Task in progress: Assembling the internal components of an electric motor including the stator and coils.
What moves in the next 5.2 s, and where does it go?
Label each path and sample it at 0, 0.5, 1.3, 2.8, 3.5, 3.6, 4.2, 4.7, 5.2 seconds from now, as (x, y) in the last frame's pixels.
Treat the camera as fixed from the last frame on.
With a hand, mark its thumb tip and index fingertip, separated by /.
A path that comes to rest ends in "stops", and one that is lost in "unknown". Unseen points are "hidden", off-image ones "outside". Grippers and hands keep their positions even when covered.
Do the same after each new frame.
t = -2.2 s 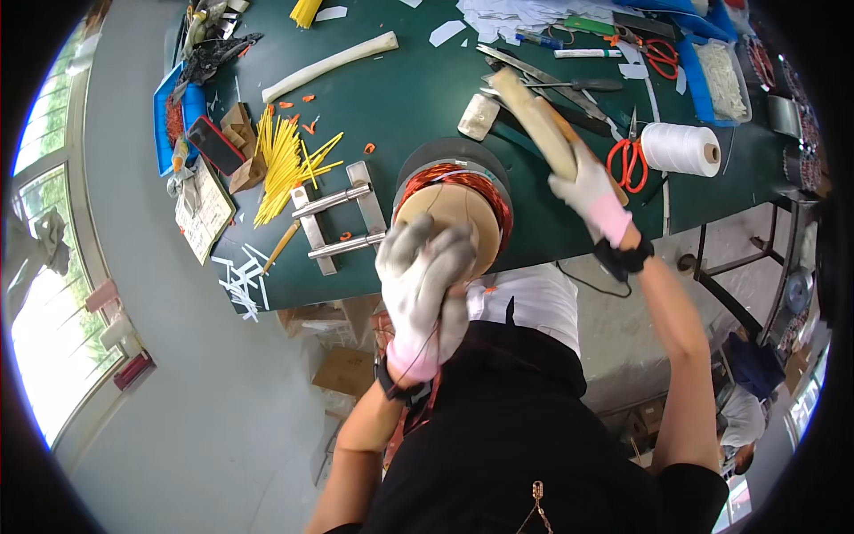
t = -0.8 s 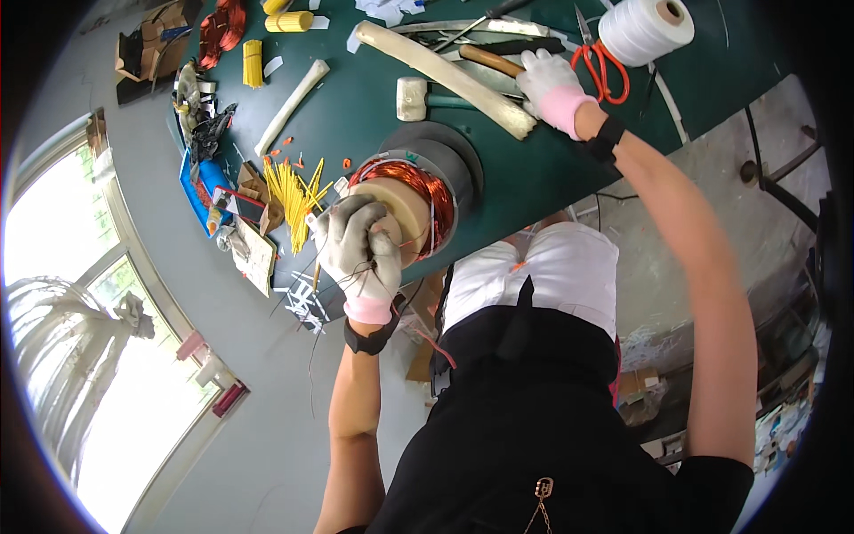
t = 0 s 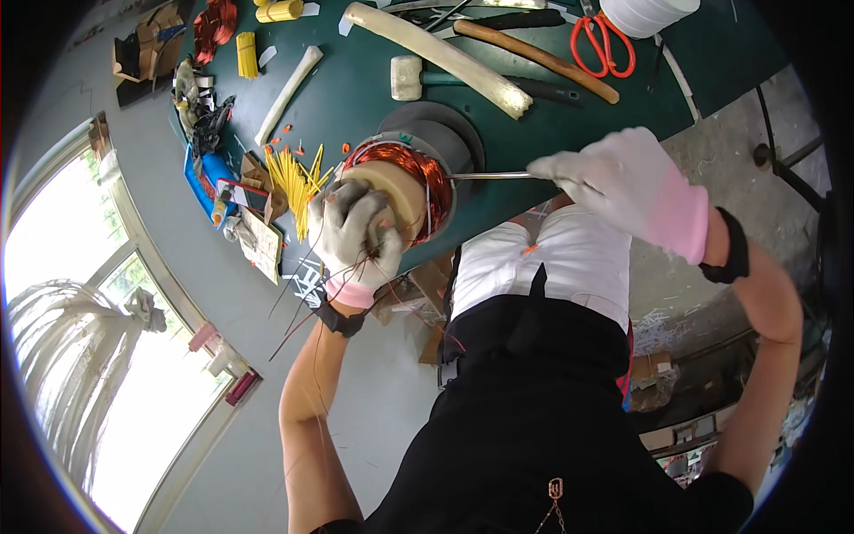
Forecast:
motor stator with copper coils: (407, 184) (411, 180) (406, 181) (402, 168) (387, 161) (395, 162) (395, 162) (381, 162) (387, 164)
round tan shaping plug: (382, 207) (380, 207) (381, 205) (368, 201) (354, 192) (355, 191) (359, 189) (342, 191) (351, 191)
long flat cream-colored bar: (440, 53) (440, 53) (440, 53) (440, 53) (440, 53) (440, 53) (440, 53) (428, 32) (410, 75)
thin metal rod tool with ring end: (514, 175) (523, 188) (508, 151) (540, 56) (549, 77) stops
left hand: (384, 223)/(384, 199) (387, 215)/(388, 192) (387, 224)/(385, 199) (394, 197)/(389, 181) (404, 202)/(393, 181) (405, 202)/(395, 181) (413, 202)/(396, 182) (394, 201)/(388, 176) (400, 216)/(390, 187)
right hand: (568, 182)/(542, 177) (583, 193)/(558, 181) (566, 147)/(547, 141) (579, 76)/(569, 54) (459, 162)/(459, 153) (450, 156)/(440, 138) (438, 154)/(412, 135) (440, 56)/(425, 16) (452, 99)/(486, 102)

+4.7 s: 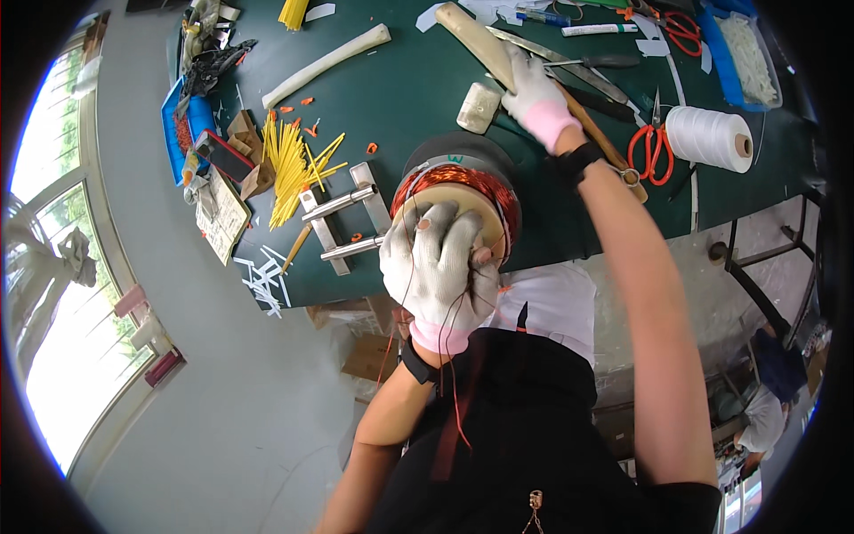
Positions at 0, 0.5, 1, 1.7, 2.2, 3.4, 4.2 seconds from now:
motor stator with copper coils: (456, 195) (459, 198) (457, 197) (441, 196) (440, 200) (438, 225) (435, 218)
round tan shaping plug: (451, 227) (454, 227) (454, 226) (442, 226) (435, 234) (298, 79) (354, 85)
long flat cream-colored bar: (508, 69) (519, 120) (543, 129) (516, 171) (487, 162) (555, 89) (564, 122)
left hand: (474, 246)/(474, 218) (466, 259)/(473, 229) (470, 256)/(474, 223) (479, 276)/(489, 242) (475, 271)/(469, 241) (296, 91)/(251, 66) (478, 339)/(477, 304)
right hand: (504, 96)/(509, 52) (548, 163)/(557, 170) (569, 170)/(579, 170) (549, 219)/(559, 205) (516, 198)/(542, 191) (572, 129)/(597, 112) (403, 293)/(385, 272)

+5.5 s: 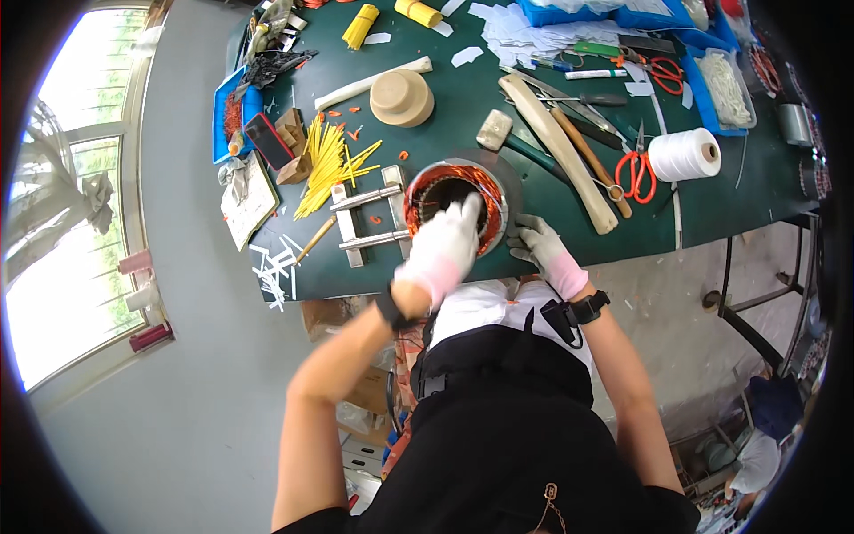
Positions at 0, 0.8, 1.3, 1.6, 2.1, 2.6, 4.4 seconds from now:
motor stator with copper coils: (458, 204) (445, 180) (468, 207) (473, 205) (466, 201) stops
long flat cream-colored bar: (563, 150) (563, 150) (563, 150) (558, 139) (561, 113) stops
white mallet with green handle: (527, 152) (527, 152) (527, 152) (527, 152) (531, 149) (512, 171) hidden
left hand: (480, 237)/(474, 216) (440, 163)/(427, 172) (406, 196)/(418, 183) (442, 230)/(425, 183) (456, 229)/(411, 200) (455, 216)/(450, 206) (437, 214)/(438, 198)
right hand: (520, 230)/(514, 219) (494, 222)/(479, 203) (441, 225)/(439, 201) (584, 203)/(591, 163) (574, 182)/(570, 159) (612, 208)/(604, 201) (636, 144)/(626, 114)

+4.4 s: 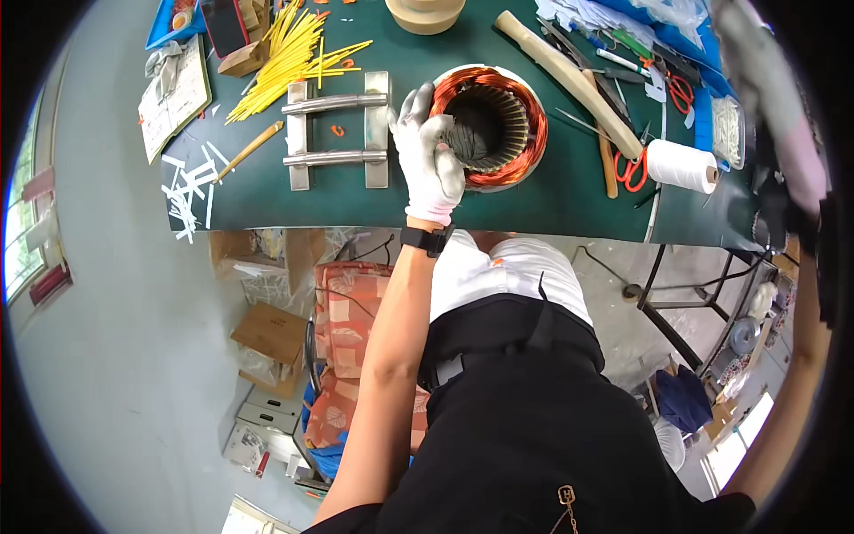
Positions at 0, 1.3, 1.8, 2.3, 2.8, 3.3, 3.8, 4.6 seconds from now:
white mallet with green handle: hidden hidden (603, 43) (567, 153) (594, 51) hidden hidden hidden
left hand: (445, 139)/(447, 121) (449, 137)/(452, 127) (455, 141)/(456, 117) (449, 123)/(462, 106) (460, 116)/(478, 96) (449, 131)/(461, 118) (452, 123)/(468, 110) (456, 147)/(464, 121)
right hand: (686, 146)/(677, 116) (711, 74)/(707, 45) (673, 151)/(664, 97) (667, 167)/(653, 131) (693, 144)/(675, 111) (701, 109)/(684, 62) (729, 79)/(695, 47) unknown

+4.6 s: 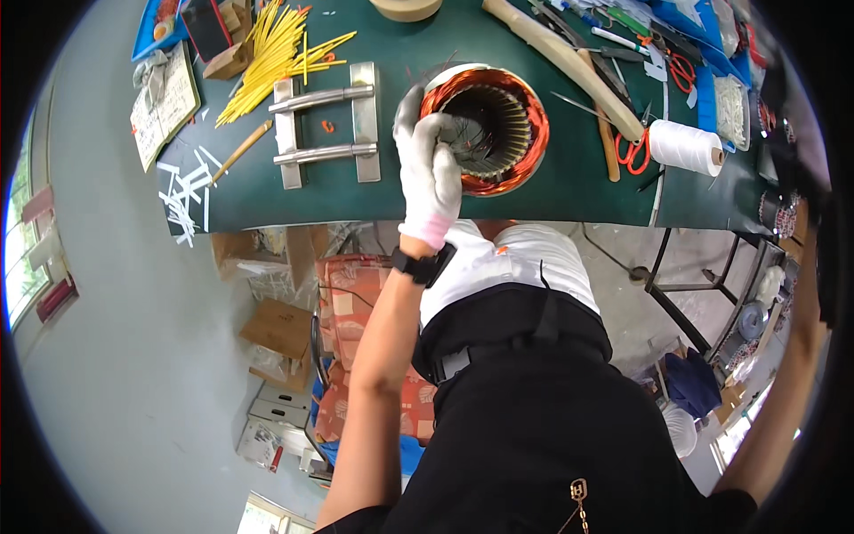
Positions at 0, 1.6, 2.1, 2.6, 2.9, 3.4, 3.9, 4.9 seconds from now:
motor stator with copper coils: (483, 128) (471, 135) (473, 135) (475, 136) (473, 135) (467, 132) (463, 130) (454, 132)
white mallet with green handle: hidden hidden hidden hidden (579, 119) (536, 97) (591, 138) (573, 132)
left hand: (445, 136)/(452, 109) (443, 163)/(442, 132) (436, 156)/(440, 132) (433, 148)/(443, 128) (425, 139)/(450, 117) (473, 197)/(484, 162) (492, 199)/(509, 176) (451, 198)/(474, 185)

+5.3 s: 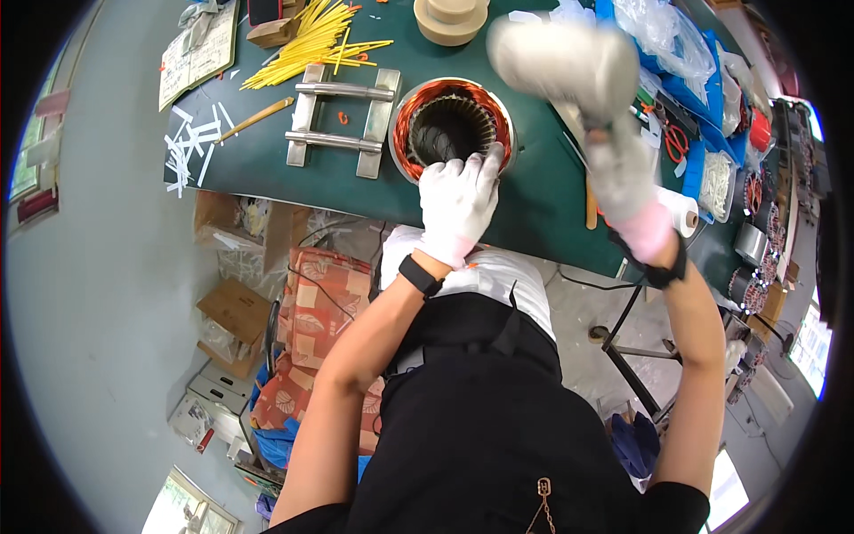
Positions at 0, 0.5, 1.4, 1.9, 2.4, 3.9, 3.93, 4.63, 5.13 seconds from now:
motor stator with copper coils: (452, 131) (456, 125) (479, 121) (490, 132) (490, 139) (485, 146) (485, 146) (482, 149) (476, 150)
white mallet with green handle: (584, 100) (569, 135) (597, 113) (618, 147) (644, 163) (559, 154) (558, 155) (571, 156) (583, 192)
left hand: (491, 180)/(499, 145) (460, 183)/(490, 167) (518, 164)/(530, 130) (493, 190)/(527, 165) (505, 207)/(532, 185) (521, 192)/(521, 171) (521, 193)/(522, 172) (497, 205)/(501, 187) (491, 214)/(518, 194)
right hand: (581, 141)/(581, 117) (579, 152)/(584, 145) (602, 123)/(610, 109) (627, 175)/(631, 165) (632, 193)/(632, 183) (545, 159)/(542, 165) (544, 159)/(541, 165) (566, 179)/(564, 180) (575, 201)/(581, 191)

